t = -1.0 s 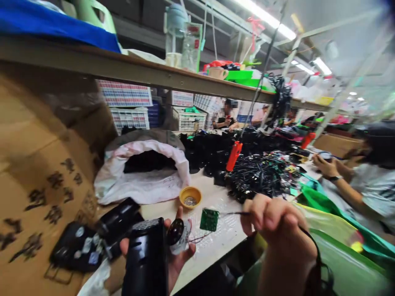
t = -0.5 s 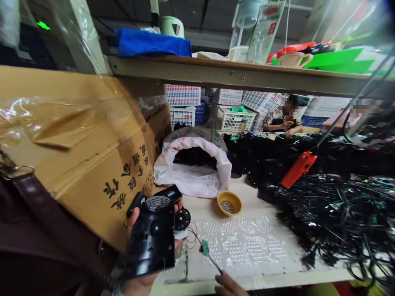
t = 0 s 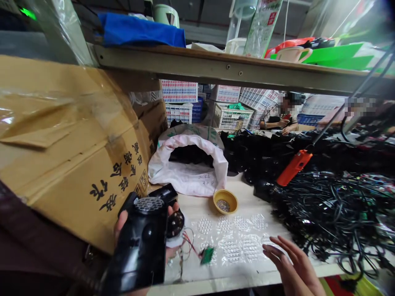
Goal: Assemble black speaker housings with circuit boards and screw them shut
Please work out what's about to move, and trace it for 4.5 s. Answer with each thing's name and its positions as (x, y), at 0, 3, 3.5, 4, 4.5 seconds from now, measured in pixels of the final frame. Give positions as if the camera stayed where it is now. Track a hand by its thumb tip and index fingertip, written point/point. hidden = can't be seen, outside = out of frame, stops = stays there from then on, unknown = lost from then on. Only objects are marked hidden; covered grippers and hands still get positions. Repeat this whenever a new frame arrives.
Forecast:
black speaker housing: (141, 244) (179, 249) (181, 233) (179, 233) (184, 235)
green circuit board with cable: (207, 255) hidden (209, 251) (213, 239) hidden
round black and white speaker driver: (175, 226) (195, 261) (182, 237) (180, 234) (182, 238)

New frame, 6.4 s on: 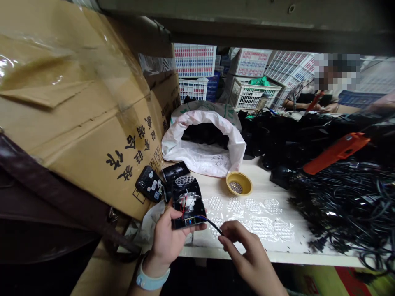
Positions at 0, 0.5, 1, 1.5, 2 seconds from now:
black speaker housing: (188, 203) (195, 207) stops
green circuit board with cable: (193, 220) (203, 223) (201, 217) (203, 223) (202, 219)
round black and white speaker driver: (188, 202) (194, 210) stops
left hand: (186, 212)/(189, 199) (198, 220)/(189, 197) (196, 215)/(180, 193) stops
right hand: (221, 237)/(219, 233) (221, 230)/(213, 230) (219, 224)/(210, 222) (211, 220)/(209, 229) (212, 230)/(200, 222)

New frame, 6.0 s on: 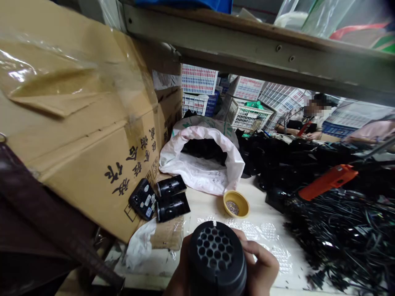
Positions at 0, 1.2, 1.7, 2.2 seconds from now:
black speaker housing: (217, 259) (221, 275) (223, 280) (218, 285)
right hand: (227, 256)/(217, 234) (232, 241)/(230, 206) outside/(224, 209) outside/(219, 217)

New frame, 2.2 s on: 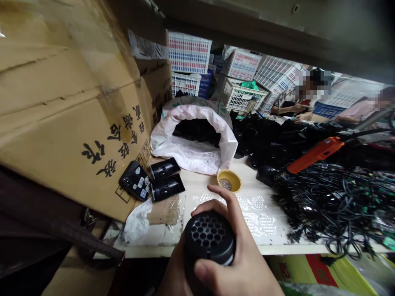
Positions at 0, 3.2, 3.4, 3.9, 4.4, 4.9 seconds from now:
black speaker housing: (209, 248) (210, 254) (202, 236) (199, 226) (189, 235) (181, 235)
left hand: (220, 258)/(221, 229) (204, 242)/(209, 225) (209, 271)/(193, 202) (209, 248)/(192, 199) (185, 233)/(189, 203) (172, 228)/(195, 215)
right hand: (197, 274)/(211, 192) (227, 181)/(227, 183) (225, 211)/(228, 214) (207, 228)/(219, 226) (221, 182)/(219, 183) (228, 183)/(225, 183)

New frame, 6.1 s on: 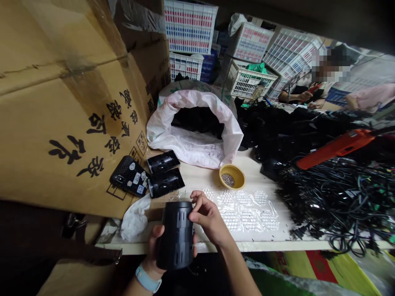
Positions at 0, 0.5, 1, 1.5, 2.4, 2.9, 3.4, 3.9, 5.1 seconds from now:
black speaker housing: (177, 235) (177, 244) (178, 241) (175, 227) (175, 230) (173, 227) (175, 230) (180, 223) (181, 225)
left hand: (165, 226)/(191, 223) (160, 235)/(188, 208) (164, 232)/(191, 205) (162, 218)/(183, 206) (161, 221)/(188, 212) (159, 220)/(183, 205) (164, 222)/(184, 208) (177, 216)/(190, 215) (178, 220)/(187, 210)
right hand: (188, 217)/(197, 214) (226, 173)/(226, 176) (230, 177)/(228, 177) (205, 223)/(208, 228) (182, 245)/(195, 224) (220, 180)/(218, 177) (228, 175)/(226, 174) (178, 242)/(185, 249) (184, 246)/(187, 239)

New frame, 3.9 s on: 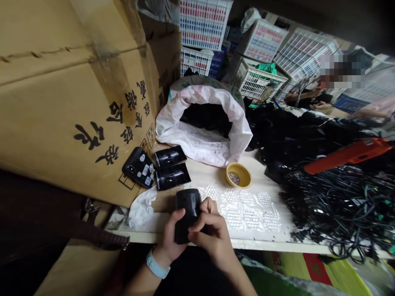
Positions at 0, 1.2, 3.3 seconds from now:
right hand: (187, 234)/(193, 240) (191, 238)/(194, 231) unknown

